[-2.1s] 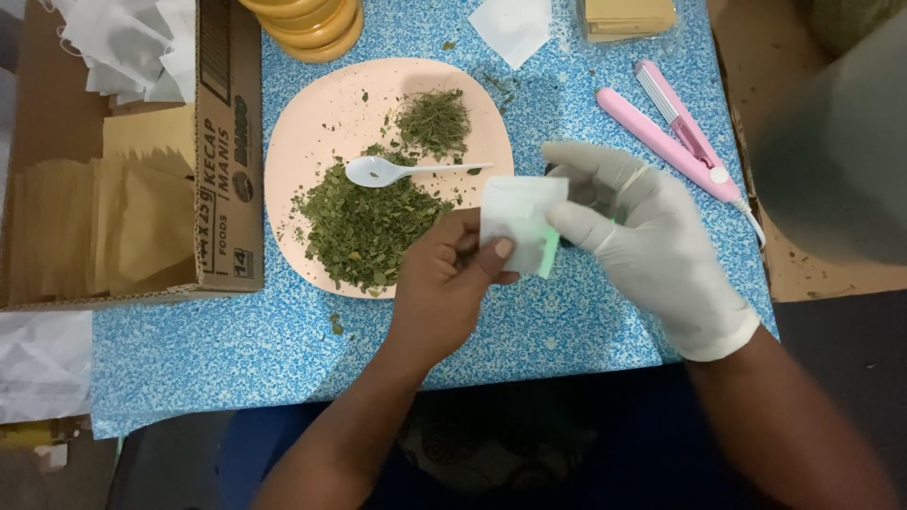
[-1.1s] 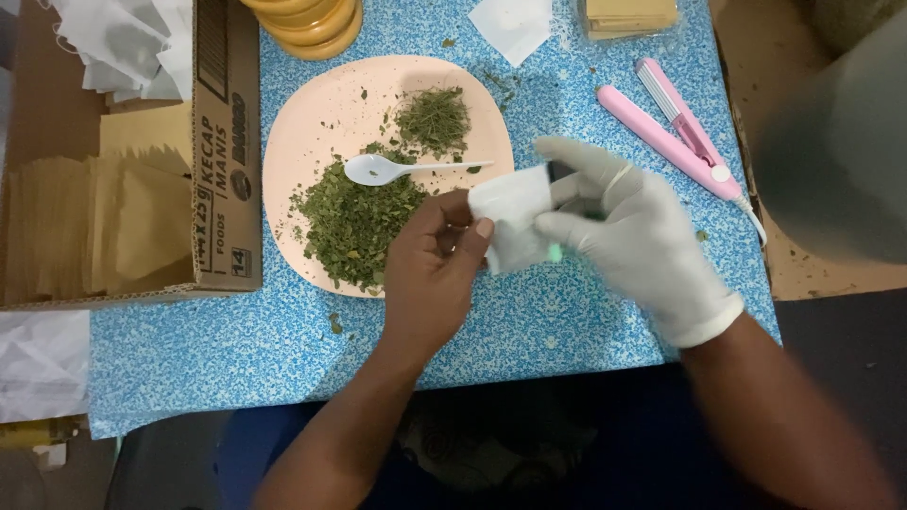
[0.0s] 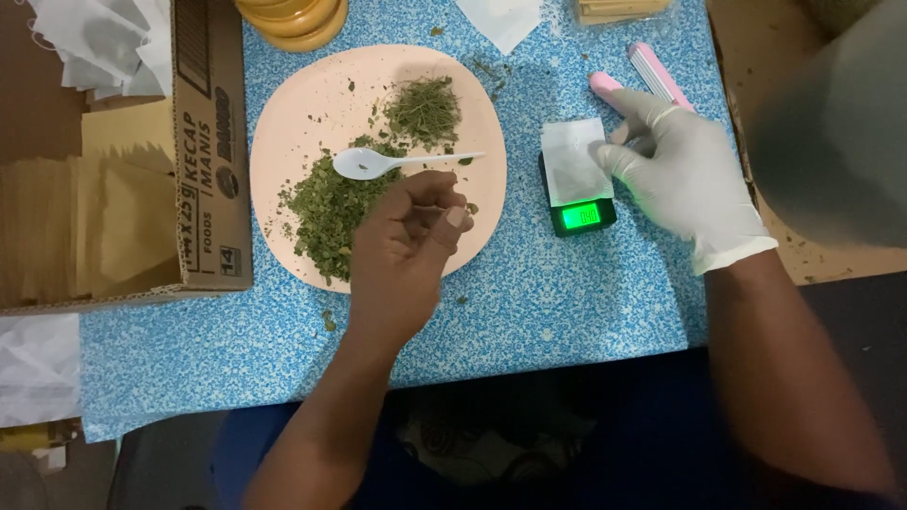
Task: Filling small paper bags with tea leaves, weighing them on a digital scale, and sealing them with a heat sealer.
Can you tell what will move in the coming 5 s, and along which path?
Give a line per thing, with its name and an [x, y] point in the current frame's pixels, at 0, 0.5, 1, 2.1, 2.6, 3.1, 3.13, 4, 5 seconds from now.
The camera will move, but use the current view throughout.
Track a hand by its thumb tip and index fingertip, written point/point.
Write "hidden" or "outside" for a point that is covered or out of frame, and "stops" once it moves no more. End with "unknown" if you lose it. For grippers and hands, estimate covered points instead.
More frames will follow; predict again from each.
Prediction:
white paper tea bag: [575, 162] [577, 163] [577, 163] [577, 163] [577, 163] [577, 163] [577, 163] [576, 164] [432, 191]
left hand: [456, 213]/[453, 181] [422, 199]/[419, 172] [425, 202]/[423, 176] [427, 202]/[424, 175] [428, 201]/[425, 176] [428, 202]/[426, 178] [428, 202]/[426, 177] [427, 202]/[427, 178] [417, 213]/[395, 153]
right hand: [603, 147]/[599, 78] [676, 92]/[688, 60] [677, 102]/[688, 58] [676, 100]/[686, 56] [677, 104]/[685, 57] [677, 103]/[686, 56] [677, 102]/[686, 56] [604, 133]/[599, 78] [469, 179]/[454, 127]

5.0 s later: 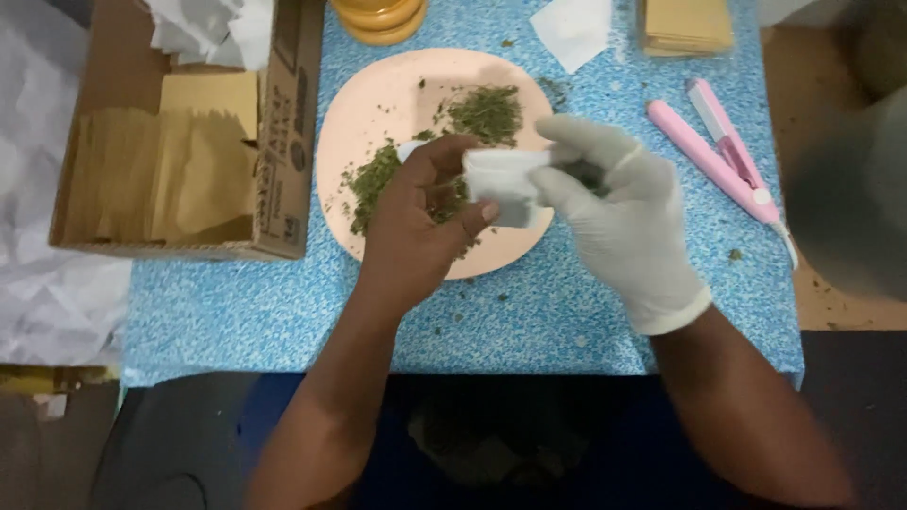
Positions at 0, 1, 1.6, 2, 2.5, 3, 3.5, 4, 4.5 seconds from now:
white paper tea bag: [503, 186] [343, 148] [357, 149] [352, 151] [355, 150] [350, 154] [415, 182] [440, 200] [440, 188]
white plastic spoon: [411, 149] [479, 124] [476, 108] [476, 92] [470, 119] [467, 120] [505, 81] [497, 125] [450, 132]
left hand: [494, 203]/[478, 145] [303, 142]/[300, 123] [313, 149]/[302, 127] [305, 152]/[296, 126] [309, 148]/[306, 134] [317, 147]/[306, 128] [387, 169]/[388, 162] [412, 181]/[420, 169] [405, 169]/[418, 152]
right hand: [544, 178]/[539, 128] [519, 110]/[513, 120] [510, 84]/[486, 84] [525, 89]/[486, 71] [513, 104]/[467, 93] [505, 96]/[481, 97] [555, 51]/[540, 40] [569, 88]/[530, 85] [596, 87]/[565, 128]

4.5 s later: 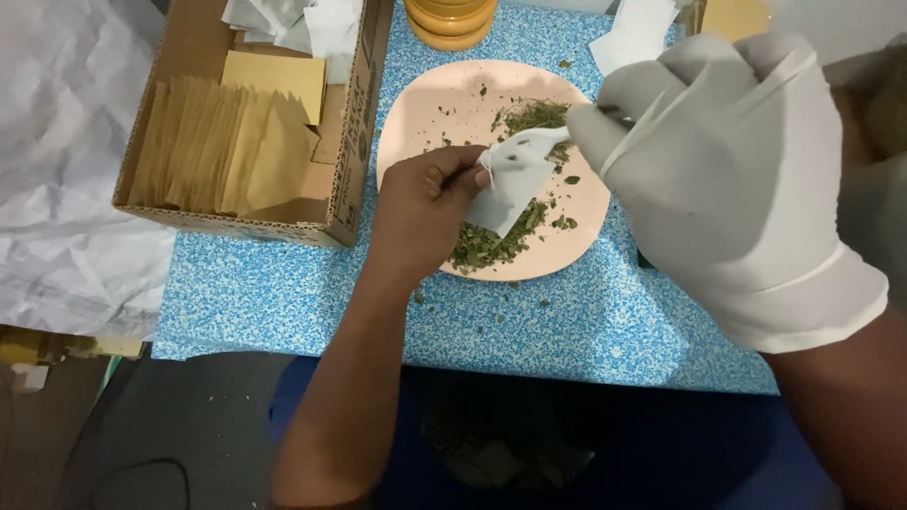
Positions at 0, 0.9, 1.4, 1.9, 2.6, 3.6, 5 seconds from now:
white paper tea bag: [507, 193] [499, 175] [508, 177] [495, 172] [481, 166] [502, 182] [519, 185]
white plastic spoon: [539, 142] [551, 131] [554, 139] [580, 103] [538, 172] stops
left hand: [484, 171]/[495, 157] [478, 162]/[480, 167] [484, 163]/[490, 166] [464, 152]/[471, 149] [439, 136]/[452, 130] [477, 151]/[489, 144] [514, 180]/[498, 133]
right hand: [691, 117]/[660, 150] [653, 133]/[646, 132] [591, 115]/[610, 138] [683, 86]/[656, 56] [548, 158]/[544, 143] [520, 179]/[513, 173] [711, 217]/[700, 178]

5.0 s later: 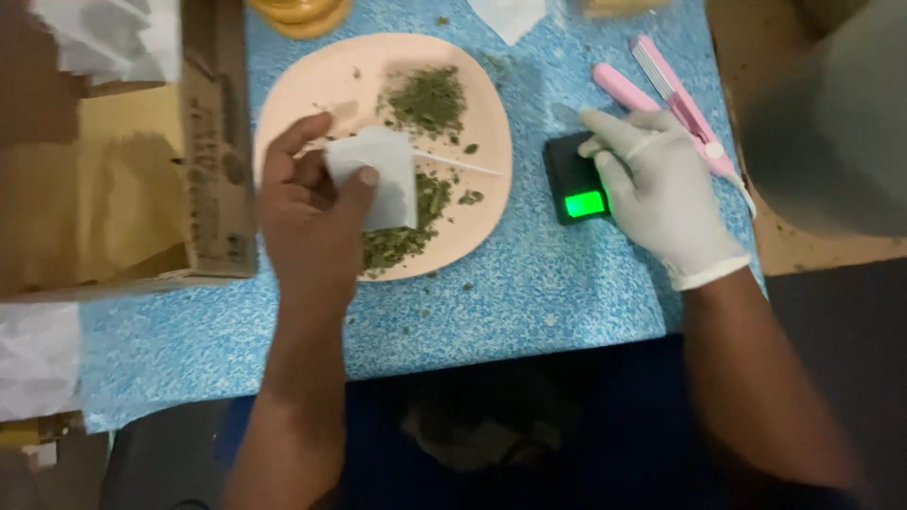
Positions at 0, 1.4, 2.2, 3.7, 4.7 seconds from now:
white paper tea bag: [376, 178] [349, 179] [354, 179] [476, 212] [577, 145]
left hand: [368, 174]/[331, 128] [342, 170]/[298, 125] [346, 169]/[304, 125] [477, 213]/[436, 149] [441, 199]/[398, 133]
right hand: [605, 155]/[585, 116] [615, 158]/[598, 92] [611, 186]/[607, 119] [509, 213]/[516, 148] [602, 146]/[600, 76]

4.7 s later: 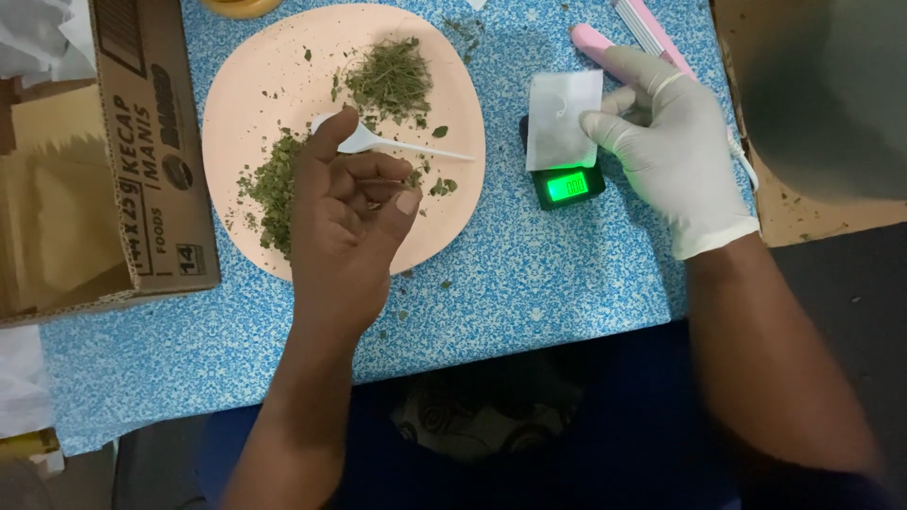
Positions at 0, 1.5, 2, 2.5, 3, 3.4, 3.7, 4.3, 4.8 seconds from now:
white paper tea bag: [563, 120] [564, 122] [564, 122] [564, 122] [564, 122] [564, 122] [561, 120] [511, 163] [456, 285]
left hand: [405, 195]/[351, 121] [405, 193]/[355, 121] [408, 193]/[358, 122] [409, 195]/[359, 122] [409, 195]/[360, 122] [407, 194]/[361, 121] [405, 191]/[360, 120] [385, 180]/[382, 141] [463, 271]/[492, 219]
right hand: [590, 122]/[584, 39] [626, 98]/[627, 49] [627, 99]/[617, 51] [627, 98]/[619, 52] [623, 96]/[631, 47] [611, 90]/[619, 44] [592, 81]/[607, 24] [552, 143]/[531, 110] [483, 236]/[473, 213]

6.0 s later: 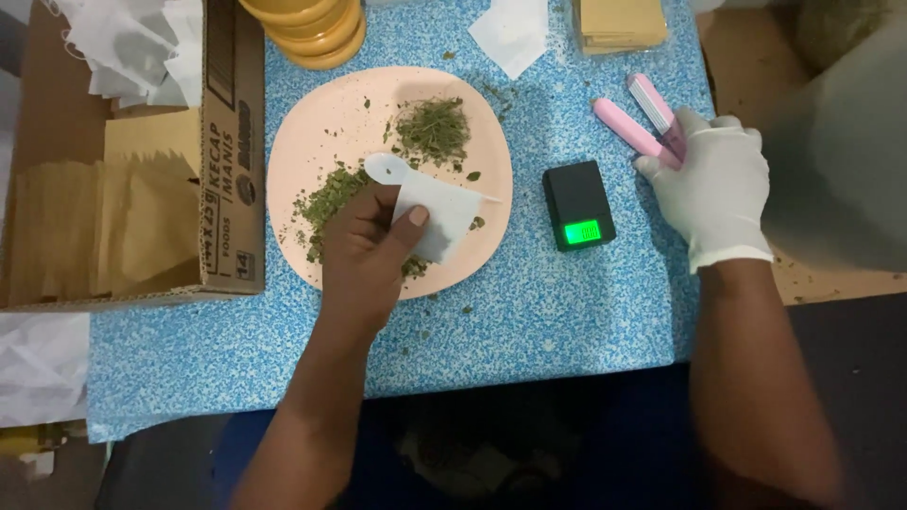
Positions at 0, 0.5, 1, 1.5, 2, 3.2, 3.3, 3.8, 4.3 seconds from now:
white paper tea bag: [437, 215] [459, 226] [474, 255] [476, 253] [470, 217] stops
pink heat sealer: [653, 130] [528, 220] [510, 230] [510, 227] [520, 210] [513, 206] stops
left hand: [419, 211]/[424, 191] [450, 228]/[454, 220] [466, 238]/[467, 222] [465, 238]/[469, 218] [385, 212]/[382, 183] [371, 207]/[366, 177] [372, 208]/[369, 180] stops
right hand: [642, 160]/[669, 143] [541, 259]/[539, 172] [525, 257]/[518, 209] [527, 256]/[521, 214] [541, 232]/[533, 203] [536, 228]/[535, 197] stops

